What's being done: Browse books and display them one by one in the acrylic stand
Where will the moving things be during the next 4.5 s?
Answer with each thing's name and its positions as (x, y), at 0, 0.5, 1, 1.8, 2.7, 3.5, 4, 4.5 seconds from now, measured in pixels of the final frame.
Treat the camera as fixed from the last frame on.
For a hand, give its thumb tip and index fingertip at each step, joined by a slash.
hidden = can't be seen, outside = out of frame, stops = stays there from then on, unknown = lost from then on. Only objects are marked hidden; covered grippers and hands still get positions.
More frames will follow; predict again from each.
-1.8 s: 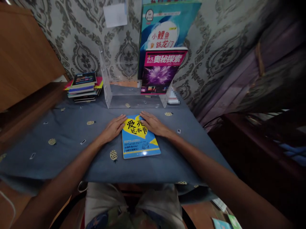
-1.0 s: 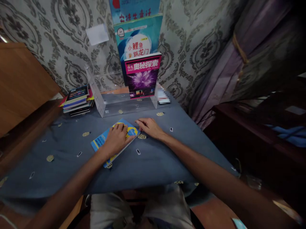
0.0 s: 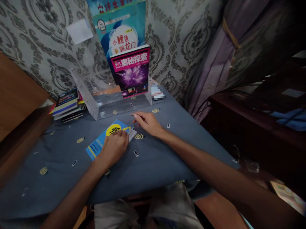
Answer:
blue book with yellow heart: (110, 141) (112, 144) (125, 133) stops
left hand: (128, 135)/(126, 137) (115, 137)/(113, 131) (113, 127)/(113, 125) (113, 125)/(116, 120) (127, 128)/(129, 121) (134, 147)/(140, 136) (122, 155)/(123, 144) (119, 146)/(120, 141)
right hand: (133, 115)/(129, 119) (128, 128)/(128, 134) (132, 119)/(128, 117) (132, 136)/(129, 121) (137, 153)/(131, 127) (137, 153)/(132, 121) (137, 153)/(131, 128) (136, 147)/(131, 131)

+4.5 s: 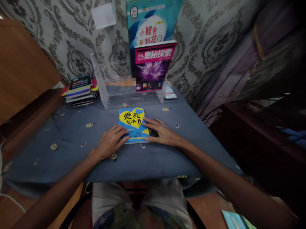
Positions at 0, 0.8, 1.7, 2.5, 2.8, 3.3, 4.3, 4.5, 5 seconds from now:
blue book with yellow heart: (133, 125) (133, 126) (134, 128) (145, 112) (147, 115) (151, 115) (159, 58) (158, 58) (151, 67)
left hand: (128, 136)/(129, 132) (126, 117)/(124, 111) (122, 111)/(122, 110) unknown
right hand: (144, 140)/(140, 124) (136, 115)/(138, 107) (137, 119)/(139, 111) (164, 90)/(160, 102) (167, 99)/(161, 108) (172, 103)/(165, 115) (181, 41)/(172, 56) (176, 40)/(169, 56) (167, 60)/(164, 64)

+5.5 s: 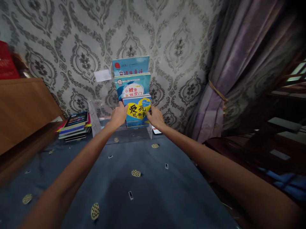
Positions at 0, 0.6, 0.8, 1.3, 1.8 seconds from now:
right hand: (149, 112)/(148, 110) (149, 114)/(146, 111) (150, 115)/(146, 110) (149, 119)/(145, 113) (146, 110)/(145, 101)

